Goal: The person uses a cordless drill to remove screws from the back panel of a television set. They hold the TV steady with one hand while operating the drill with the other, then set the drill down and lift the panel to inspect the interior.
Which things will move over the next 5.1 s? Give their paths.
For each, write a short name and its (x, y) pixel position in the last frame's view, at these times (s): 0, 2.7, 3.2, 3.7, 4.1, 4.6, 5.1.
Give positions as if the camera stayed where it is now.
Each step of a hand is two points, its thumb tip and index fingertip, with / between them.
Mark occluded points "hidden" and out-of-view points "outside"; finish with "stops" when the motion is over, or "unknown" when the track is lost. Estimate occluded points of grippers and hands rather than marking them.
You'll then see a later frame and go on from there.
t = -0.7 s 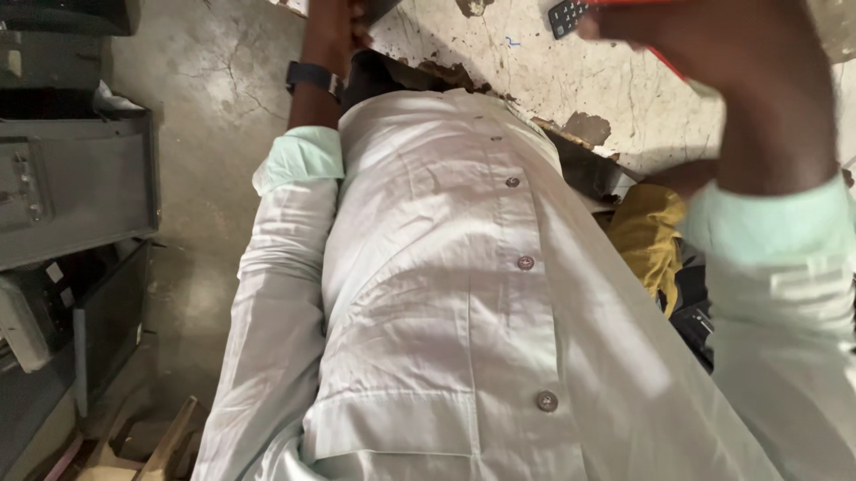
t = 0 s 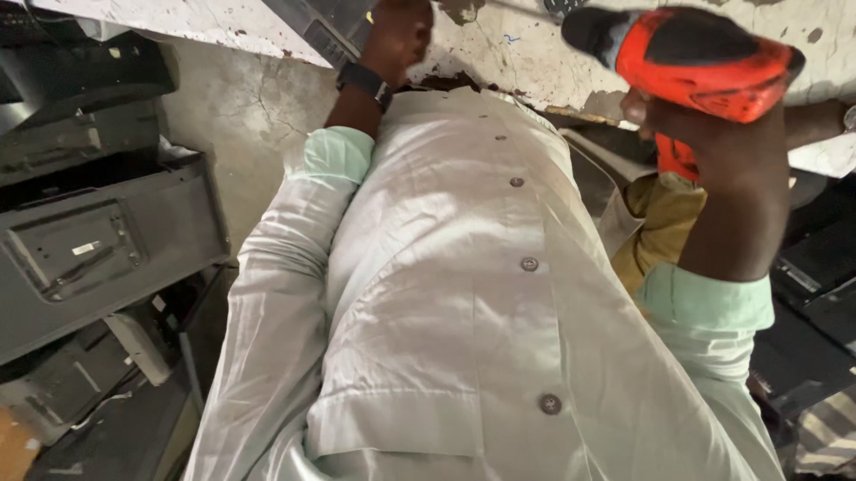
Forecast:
orange cordless drill: (689, 67) hidden hidden (707, 37) (734, 56) (749, 87) (749, 49)
small black flat-screen TV: (321, 20) (329, 46) (328, 43) (327, 39) (337, 31) stops
left hand: (426, 6)/(429, 16) outside/(404, 21) unknown

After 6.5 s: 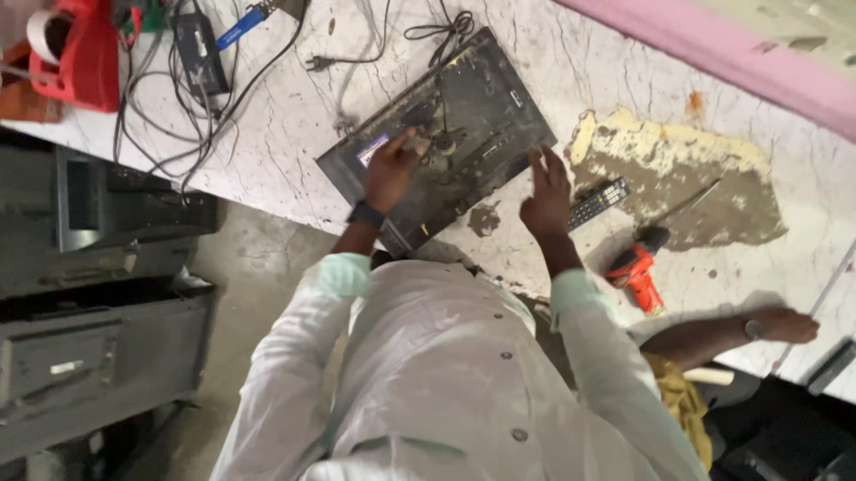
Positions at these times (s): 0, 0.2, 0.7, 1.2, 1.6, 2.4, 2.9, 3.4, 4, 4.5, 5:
orange cordless drill: (635, 265) (635, 265) (635, 265) (633, 262) (627, 265) (590, 406) (532, 405) (530, 397) (539, 396) (578, 348) (587, 356)
small black flat-screen TV: (439, 140) (440, 142) (443, 182) (457, 180) (492, 186) (510, 253) stops
black remote control with white buttons: (595, 203) (595, 203) (597, 223) (602, 260) stops
left hand: (419, 150)/(414, 129) (453, 166)/(423, 133) (472, 196)/(431, 156) (461, 177)/(440, 142) (484, 170)/(479, 139) (497, 253)/(492, 266) (506, 285)/(513, 294) (504, 280)/(514, 289) (503, 280)/(512, 289) (504, 286)/(506, 299) (504, 278)/(509, 291)
right hand: (535, 199)/(534, 151) (510, 192)/(506, 165) (514, 245)/(540, 211) (618, 262)/(654, 240) (616, 286)/(649, 259) (552, 421)/(557, 398) (503, 408)/(509, 397) (502, 410)/(508, 396) (512, 411)/(519, 394) (560, 380)/(578, 338) (568, 387)/(585, 359)

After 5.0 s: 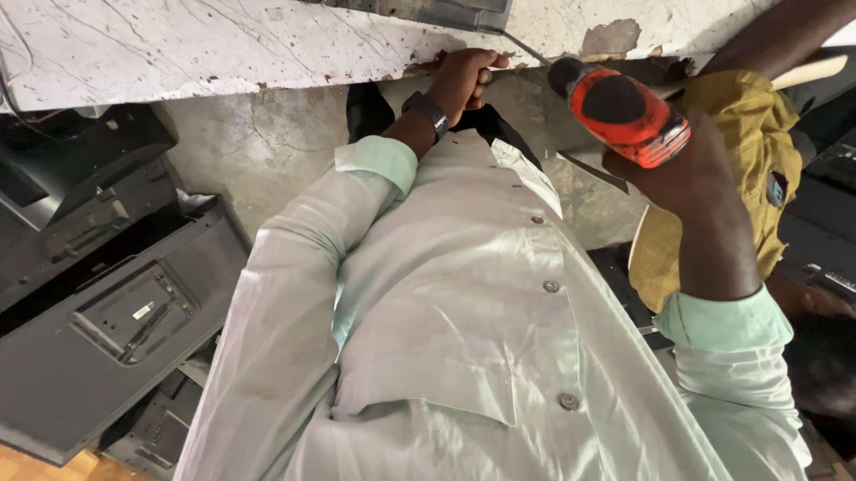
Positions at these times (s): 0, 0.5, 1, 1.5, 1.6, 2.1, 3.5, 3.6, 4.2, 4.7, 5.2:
orange cordless drill: (623, 112) (673, 151) (647, 162) (627, 114) (630, 104) (634, 37) outside outside outside (756, 42) (713, 38)
small black flat-screen TV: (408, 11) (408, 11) (408, 11) outside outside outside outside outside outside outside outside
left hand: (494, 50)/(506, 65) (496, 35)/(510, 59) (491, 19)/(504, 34) (495, 9)/(502, 27) (507, 10)/(500, 23) (496, 17)/(496, 21) (472, 21)/(470, 23) (475, 20)/(472, 23) (496, 28)/(490, 18) outside outside
right hand: (605, 162)/(623, 117) (631, 197)/(640, 166) (611, 197)/(623, 169) (602, 150)/(616, 119) (600, 140)/(610, 120) (595, 93)/(601, 61) outside outside (620, 11)/outside (696, 101)/(697, 61) (664, 101)/(658, 64)

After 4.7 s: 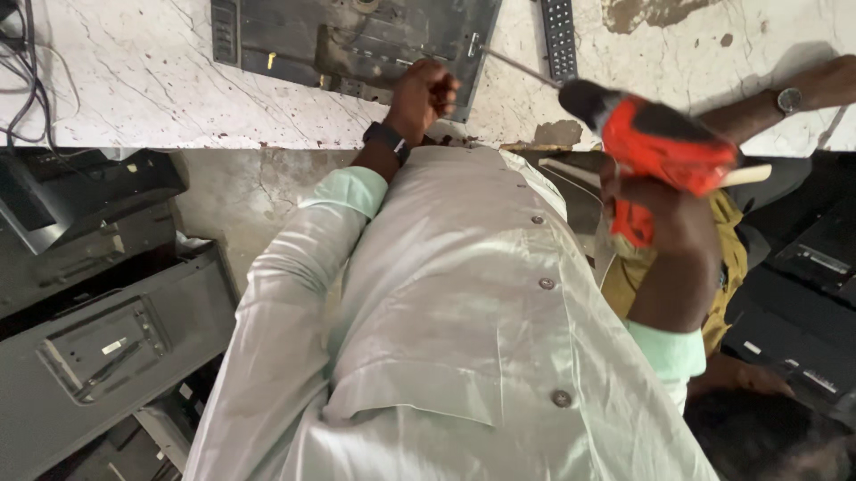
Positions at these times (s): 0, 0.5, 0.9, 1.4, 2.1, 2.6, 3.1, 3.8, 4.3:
orange cordless drill: (658, 144) (627, 139) (613, 64) (601, 65) outside outside (668, 26) (651, 69) (635, 27)
small black flat-screen TV: (354, 40) (354, 40) (360, 10) (360, 16) (360, 16) (361, 11) (363, 16) (363, 16) (366, 32)
left hand: (438, 62)/(444, 72) (443, 26)/(453, 51) (421, 23)/(424, 58) (429, 28)/(425, 60) (464, 1)/(461, 39) outside/(478, 12) outside/(478, 11) (450, 7)/(466, 15) (430, 59)/(443, 53)
right hand: (617, 186)/(617, 156) (593, 184)/(588, 156) (580, 113)/(581, 91) (569, 112)/(570, 89) (588, 40)/(596, 17) (589, 41)/(593, 20) (629, 83)/(626, 63) (611, 119)/(609, 88) (599, 80)/(596, 58)

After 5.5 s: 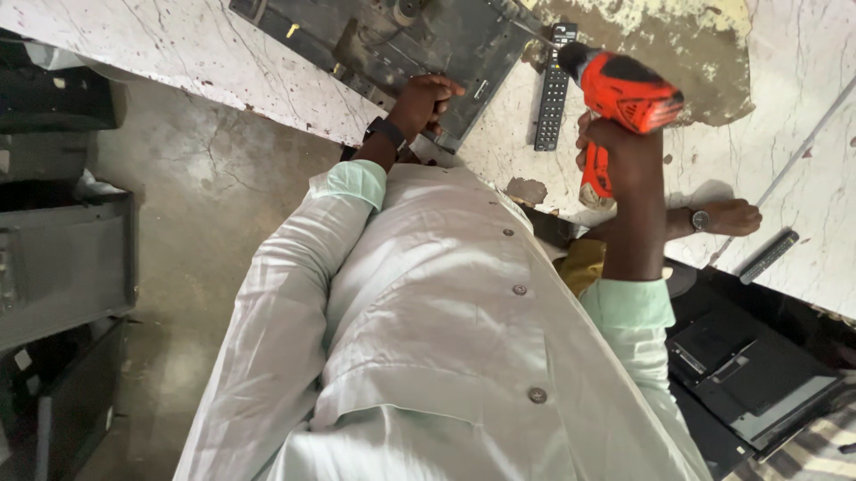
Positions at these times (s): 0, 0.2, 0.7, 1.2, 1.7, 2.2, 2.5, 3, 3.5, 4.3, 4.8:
orange cordless drill: (626, 94) (599, 105) (658, 63) (642, 40) (651, 41) (719, 156) (670, 212) (609, 211) (584, 188) (576, 163) (565, 148)
small black flat-screen TV: (395, 43) (393, 49) (391, 48) (392, 48) (394, 46) (384, 37) (384, 37) (384, 37) (382, 56) (428, 109) (435, 113)
left hand: (447, 90)/(459, 93) (448, 92)/(461, 96) (450, 93)/(463, 98) (453, 93)/(465, 99) (454, 95)/(467, 100) (472, 52)/(493, 68) (481, 26)/(515, 59) (459, 49)/(473, 63) (416, 50)/(419, 82) (428, 78)/(420, 94) (434, 82)/(426, 98)
right hand: (589, 128)/(592, 103) (567, 136)/(570, 123) (622, 104)/(620, 90) (613, 88)/(618, 57) (619, 90)/(621, 60) (669, 187)/(659, 165) (640, 239)/(619, 221) (588, 235)/(570, 216) (548, 218)/(549, 202) (546, 199)/(549, 175) (552, 188)/(561, 169)

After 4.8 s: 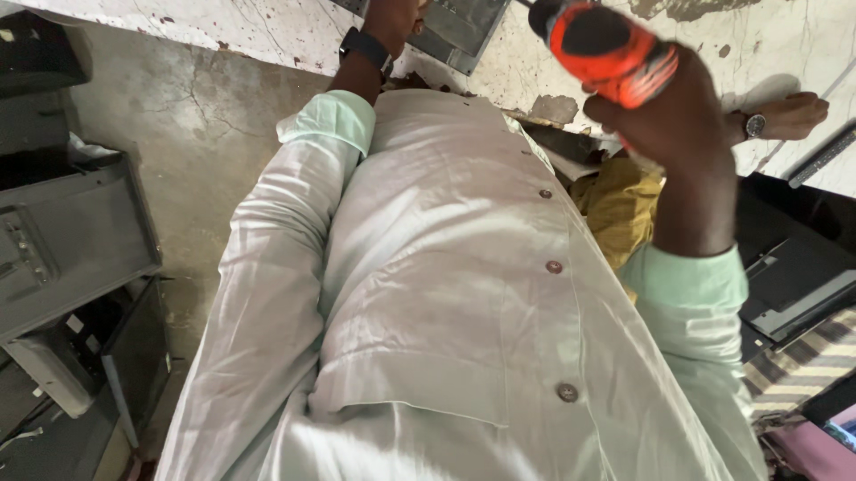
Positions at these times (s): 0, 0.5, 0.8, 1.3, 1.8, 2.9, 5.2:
orange cordless drill: (609, 53) (638, 28) (636, 27) (650, 27) (685, 101) (621, 107) (610, 49)
right hand: (592, 106)/(602, 81) (609, 87)/(615, 68) (609, 87)/(614, 69) (616, 89)/(620, 61) (632, 153)/(633, 128) (577, 147)/(570, 127) (578, 100)/(577, 83)

